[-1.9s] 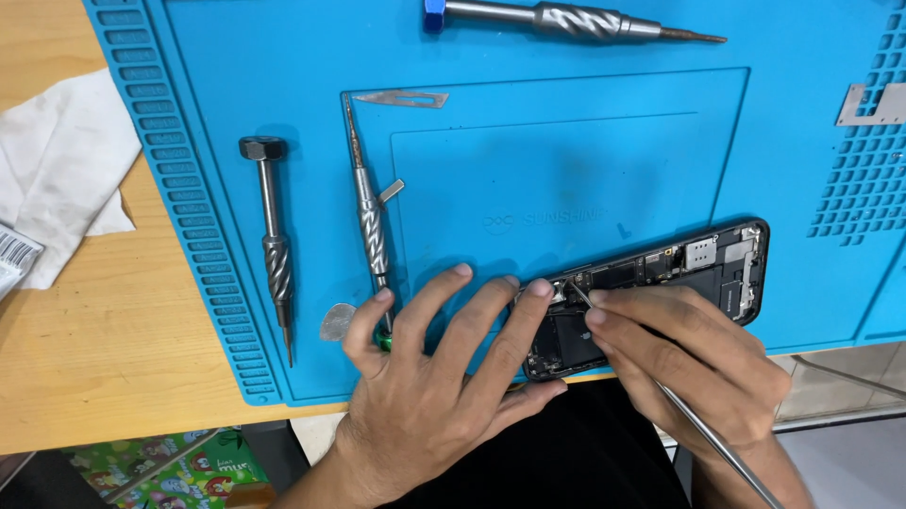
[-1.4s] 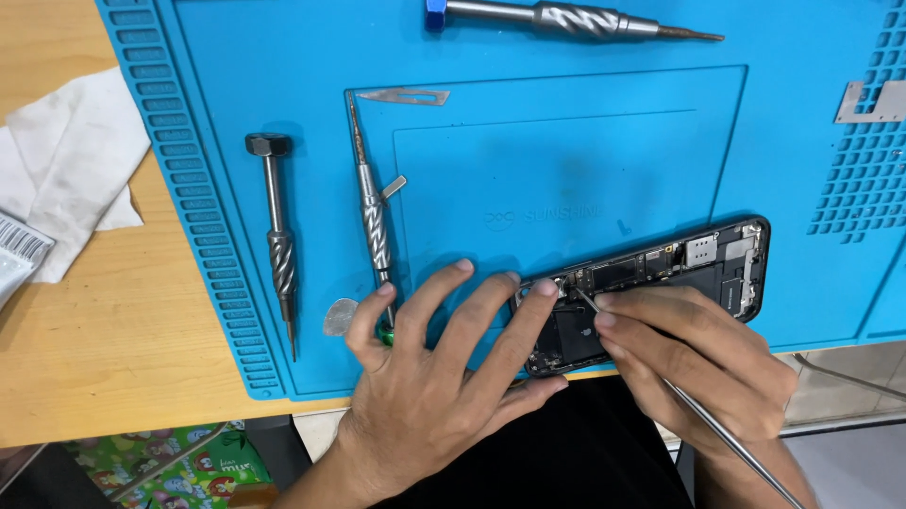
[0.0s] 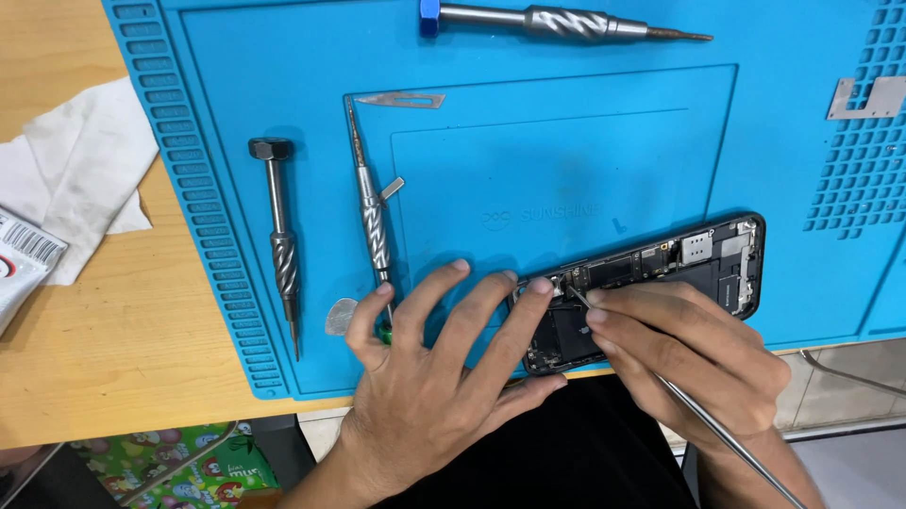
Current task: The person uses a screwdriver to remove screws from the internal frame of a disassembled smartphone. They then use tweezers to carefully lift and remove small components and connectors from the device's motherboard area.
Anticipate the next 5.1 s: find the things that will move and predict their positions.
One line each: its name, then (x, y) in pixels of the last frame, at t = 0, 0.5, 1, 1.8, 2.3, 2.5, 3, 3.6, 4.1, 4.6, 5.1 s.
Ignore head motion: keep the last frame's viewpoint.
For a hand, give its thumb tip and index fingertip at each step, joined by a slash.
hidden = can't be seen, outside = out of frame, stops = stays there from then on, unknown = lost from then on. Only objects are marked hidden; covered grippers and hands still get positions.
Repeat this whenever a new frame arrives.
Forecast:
metal tweezers: (682, 396) (674, 398) (691, 393) (685, 389) (687, 394) (686, 400) (691, 401) (701, 409) (692, 409) (646, 368) (645, 372)
left hand: (576, 377)/(538, 286) (578, 378)/(540, 285) (579, 377)/(540, 286) (579, 378)/(537, 286) (579, 381)/(538, 287) (578, 383)/(538, 287) (579, 383)/(541, 294) (581, 381)/(544, 313) (573, 385)/(529, 317) (565, 388)/(529, 328) (559, 389)/(533, 329)
right hand: (592, 336)/(592, 320) (578, 333)/(585, 315) (615, 345)/(614, 321) (597, 327)/(602, 313) (596, 328)/(596, 315) (592, 326)/(594, 317) (600, 330)/(604, 319) (621, 354)/(619, 333) (607, 353)/(605, 334) (572, 323)/(581, 299) (574, 321)/(574, 299)

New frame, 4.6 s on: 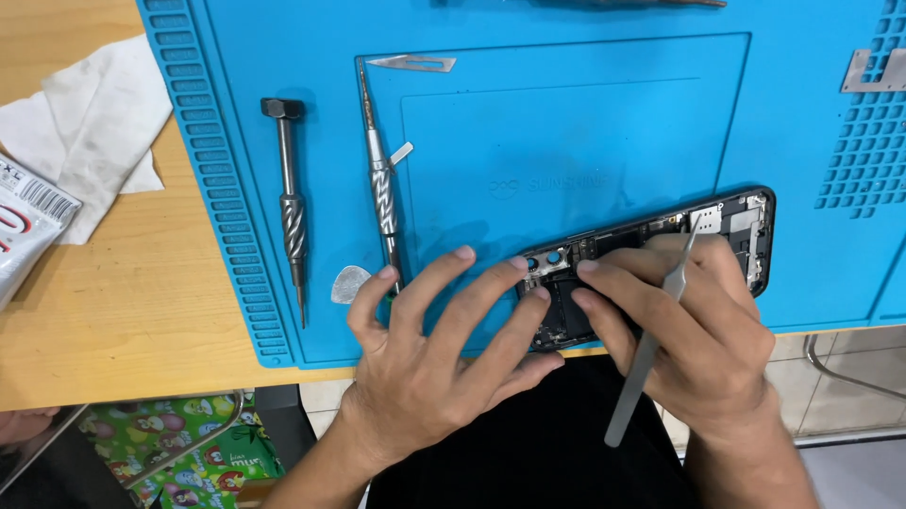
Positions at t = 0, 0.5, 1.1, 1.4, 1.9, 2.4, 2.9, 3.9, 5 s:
metal tweezers: (653, 336) (652, 340) (663, 343) (845, 454) outside (681, 325) (670, 312) (677, 313) (887, 406)
left hand: (571, 356)/(536, 296) (565, 356)/(540, 298) (569, 359)/(537, 294) (533, 339)/(519, 306) (520, 347)/(523, 324) (515, 335)/(526, 320) (519, 308)/(542, 301) (538, 327)/(545, 297) (546, 316)/(561, 290)
right hand: (579, 293)/(588, 269) (581, 291)/(582, 269) (604, 307)/(602, 267) (775, 400)/(748, 372) outside (655, 312)/(637, 309) (635, 292)/(609, 291) (652, 316)/(629, 297) outside/(829, 354)

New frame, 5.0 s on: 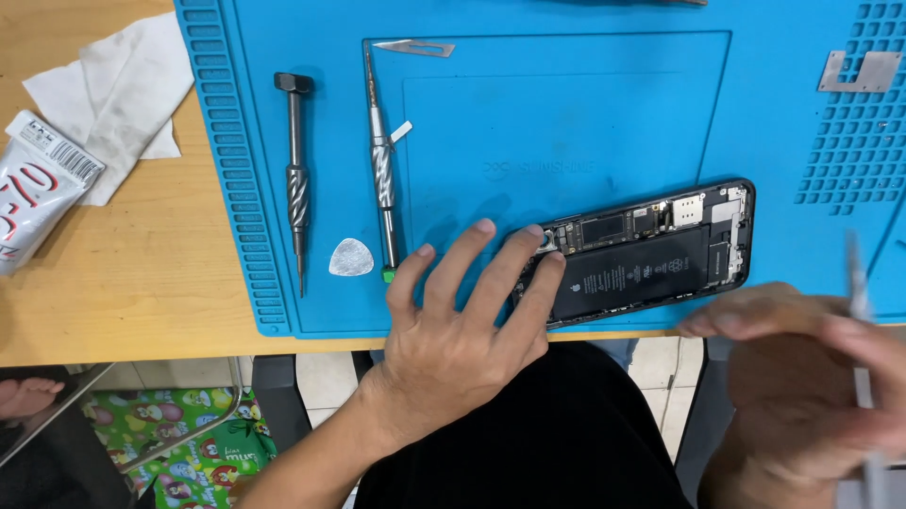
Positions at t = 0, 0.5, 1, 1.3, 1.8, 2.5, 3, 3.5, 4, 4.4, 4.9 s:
metal tweezers: (864, 375) (688, 349) (687, 349) (686, 348) (691, 354) (691, 354) (689, 357) (687, 360) (817, 373) (872, 381) (877, 376)
left hand: (540, 283)/(555, 259) (547, 280)/(557, 253) (552, 278)/(559, 251) (561, 272)/(561, 254) (545, 285)/(558, 257) (537, 283)/(549, 260) (539, 284)/(548, 259) (537, 285)/(545, 260) (539, 276)/(557, 261) (567, 279)/(597, 253) (571, 274)/(582, 239)
right hand: (882, 426)/(811, 326) (637, 314)/(648, 282) (614, 290)/(612, 284) (616, 292)/(616, 286) (618, 297)/(617, 288) (616, 277)/(611, 271) (613, 283)/(608, 271) (612, 285)/(605, 275) (761, 338)/(759, 288) (795, 330)/(779, 287) (787, 318)/(765, 283)

